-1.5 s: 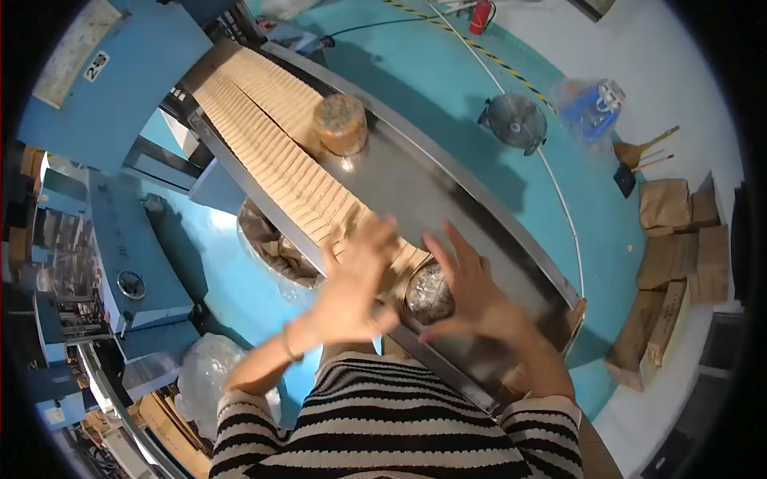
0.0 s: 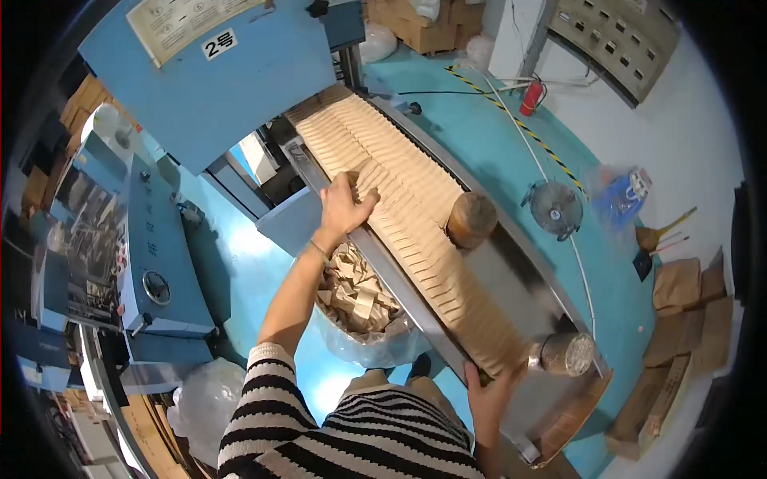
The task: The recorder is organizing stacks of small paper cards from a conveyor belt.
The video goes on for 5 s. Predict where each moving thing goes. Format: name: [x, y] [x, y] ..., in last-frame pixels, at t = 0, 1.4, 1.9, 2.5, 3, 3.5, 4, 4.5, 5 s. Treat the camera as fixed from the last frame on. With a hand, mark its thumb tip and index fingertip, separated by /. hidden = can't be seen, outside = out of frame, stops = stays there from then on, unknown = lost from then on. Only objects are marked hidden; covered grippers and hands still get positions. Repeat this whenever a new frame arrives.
long row of tan paper cards: [429, 273] [481, 324] outside hidden outside hidden hidden hidden hidden
left hand: [378, 193]/[355, 181] [416, 298]/[436, 249] [457, 370]/[504, 357] unknown
right hand: [475, 365]/[520, 348] [487, 381]/[529, 363] outside unknown

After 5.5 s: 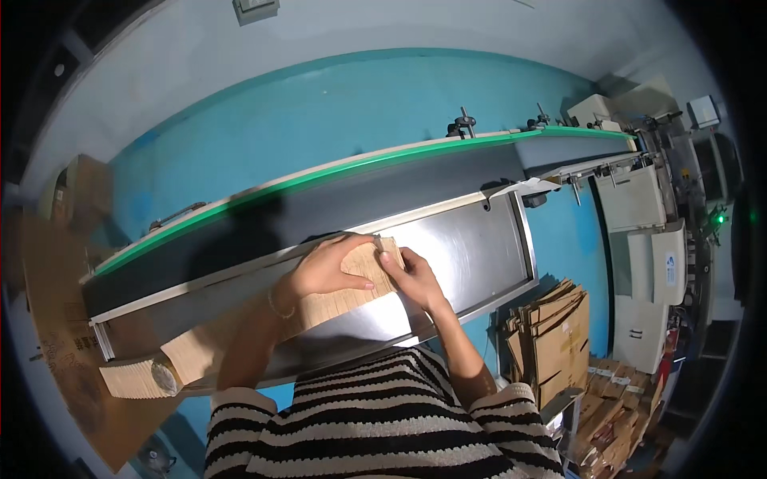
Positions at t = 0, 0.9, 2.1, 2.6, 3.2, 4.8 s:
long row of tan paper cards: [300, 309] [288, 313] [269, 320] [265, 322] [259, 325] [242, 330]
small stack of tan cards: [388, 254] [484, 155] [484, 155] [484, 155] [484, 155] hidden
small stack of tan cards: hidden [363, 258] [444, 171] [444, 171] [444, 171] hidden
small stack of tan cards: hidden hidden [379, 206] [425, 173] [425, 173] hidden
small stack of tan cards: hidden hidden hidden [369, 214] [425, 175] hidden
left hand: [372, 287]/[374, 240] [356, 297]/[359, 240] [350, 299]/[345, 247] [341, 298]/[337, 249] [330, 300]/[325, 255] [305, 308]/[300, 263]
right hand: [383, 252]/[383, 254] [375, 260]/[374, 263] [380, 220]/[374, 227] [370, 220]/[367, 227] [350, 228]/[353, 230] [331, 220]/[331, 232]

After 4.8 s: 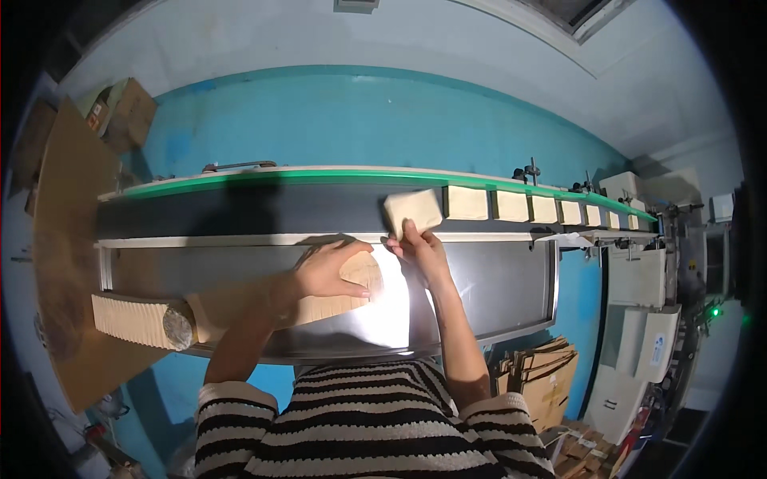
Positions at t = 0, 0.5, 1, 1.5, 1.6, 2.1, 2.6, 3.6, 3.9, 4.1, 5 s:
long row of tan paper cards: [288, 301] [289, 303] [286, 303] [287, 304] [282, 304] [277, 305] [277, 306] [259, 309] [253, 307] [246, 303] [218, 299]
small stack of tan cards: [413, 211] [486, 196] [486, 196] [486, 196] [486, 196] [486, 196] [486, 196] hidden hidden hidden hidden
small stack of tan cards: hidden hidden [378, 259] [445, 200] [445, 200] [445, 200] [445, 200] hidden hidden hidden hidden
small stack of tan cards: hidden hidden hidden hidden [373, 263] [424, 201] [424, 201] hidden hidden hidden hidden
left hand: [364, 294]/[369, 250] [360, 299]/[367, 242] [355, 297]/[357, 254] [347, 297]/[352, 252] [346, 294]/[350, 252] [337, 298]/[341, 252] [325, 301]/[330, 253] [299, 299]/[301, 255] [282, 301]/[287, 254] [277, 298]/[281, 255] [245, 295]/[249, 260]
right hand: [409, 220]/[399, 231] [376, 268]/[370, 273] [379, 272]/[381, 269] [370, 267]/[365, 271] [373, 264]/[374, 265] [360, 264]/[359, 265] [349, 268]/[346, 270] [307, 260]/[321, 259] [303, 271]/[306, 280] [298, 269]/[298, 277] [285, 237]/[287, 242]

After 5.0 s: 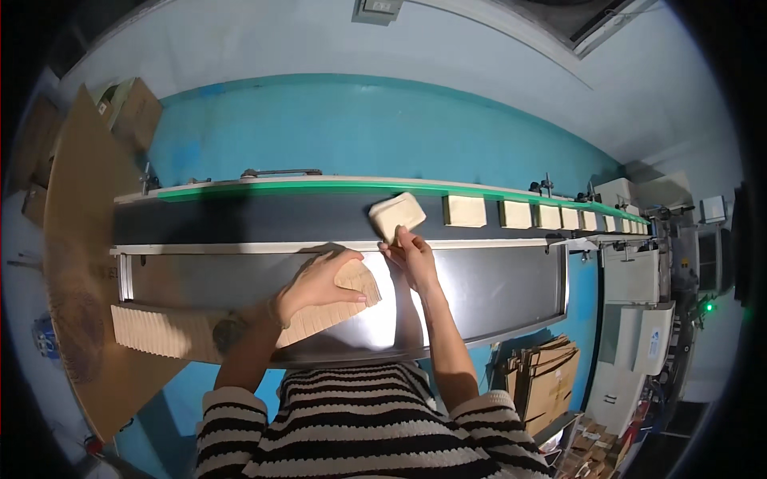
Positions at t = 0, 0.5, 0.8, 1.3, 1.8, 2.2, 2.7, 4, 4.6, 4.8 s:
long row of tan paper cards: [321, 308] [302, 310] [293, 312] [275, 309] [255, 311] [248, 306] [231, 304] [216, 297] [207, 296] [204, 296]
small stack of tan cards: [397, 216] [419, 211] [419, 211] [419, 211] [419, 211] [419, 211] [419, 211] hidden hidden hidden
small stack of tan cards: hidden [353, 254] [373, 210] [373, 210] [373, 210] [373, 210] [373, 210] hidden hidden hidden
small stack of tan cards: hidden hidden hidden hidden [277, 233] [282, 214] [282, 214] hidden hidden hidden
small stack of tan cards: hidden hidden hidden hidden hidden hidden [247, 245] [265, 216] stops
left hand: [365, 300]/[362, 260] [338, 300]/[335, 261] [328, 298]/[327, 257] [301, 300]/[300, 260] [280, 301]/[277, 262] [261, 301]/[261, 259] [247, 296]/[249, 264] [222, 298]/[223, 266] unknown
right hand: [399, 234]/[392, 239] [359, 267]/[364, 264] [324, 275]/[334, 272] [330, 237]/[330, 245] [310, 243]/[312, 252] [276, 275]/[282, 278] [282, 259]/[286, 261] [229, 277]/[241, 273] [235, 230]/[233, 233] [219, 272]/[238, 266]

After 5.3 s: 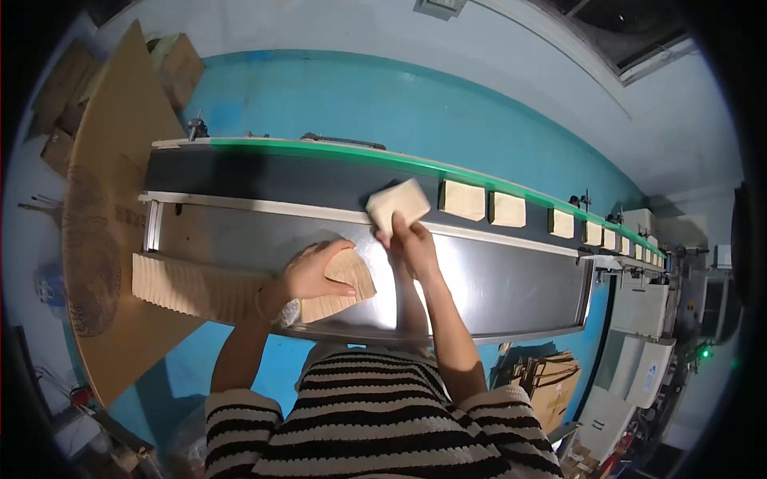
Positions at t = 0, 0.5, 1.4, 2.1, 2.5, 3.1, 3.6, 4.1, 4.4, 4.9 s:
long row of tan paper cards: [338, 289] [325, 285] [289, 278] [274, 273] [262, 275] [243, 268] [237, 261] hidden hidden hidden
small stack of tan cards: [398, 205] [433, 192] hidden hidden hidden hidden hidden hidden hidden hidden
small stack of tan cards: hidden hidden hidden hidden [289, 202] [310, 176] stops
small stack of tan cards: hidden hidden hidden hidden hidden [250, 241] [267, 172] stops
small stack of tan cards: hidden hidden hidden hidden hidden hidden hidden [216, 248] [236, 181] [276, 165]
left hand: [354, 295]/[353, 248] [332, 294]/[337, 249] [294, 285]/[299, 243] [273, 280]/[275, 243] [260, 279]/[265, 249] [241, 279]/[248, 247] [224, 279]/[229, 244] [205, 285]/[213, 237] [194, 260]/[192, 221] [195, 301]/[193, 289]
right hand: [396, 217]/[389, 226] [361, 253]/[365, 248] [299, 253]/[314, 253] [276, 264]/[292, 262] [306, 210]/[309, 217] [275, 254]/[281, 247] [241, 249]/[248, 254] [222, 276]/[228, 242] [240, 198]/[239, 202] [265, 194]/[270, 189]

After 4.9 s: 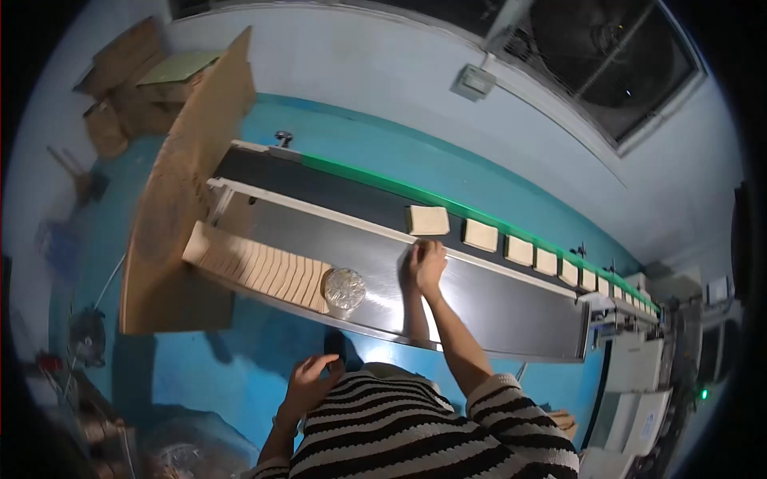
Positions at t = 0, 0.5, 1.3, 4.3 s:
left hand: [339, 374]/[335, 360] [314, 415]/[292, 419] [549, 437]/[564, 414] outside
right hand: [411, 250]/[416, 245] [298, 232]/[297, 219] outside outside

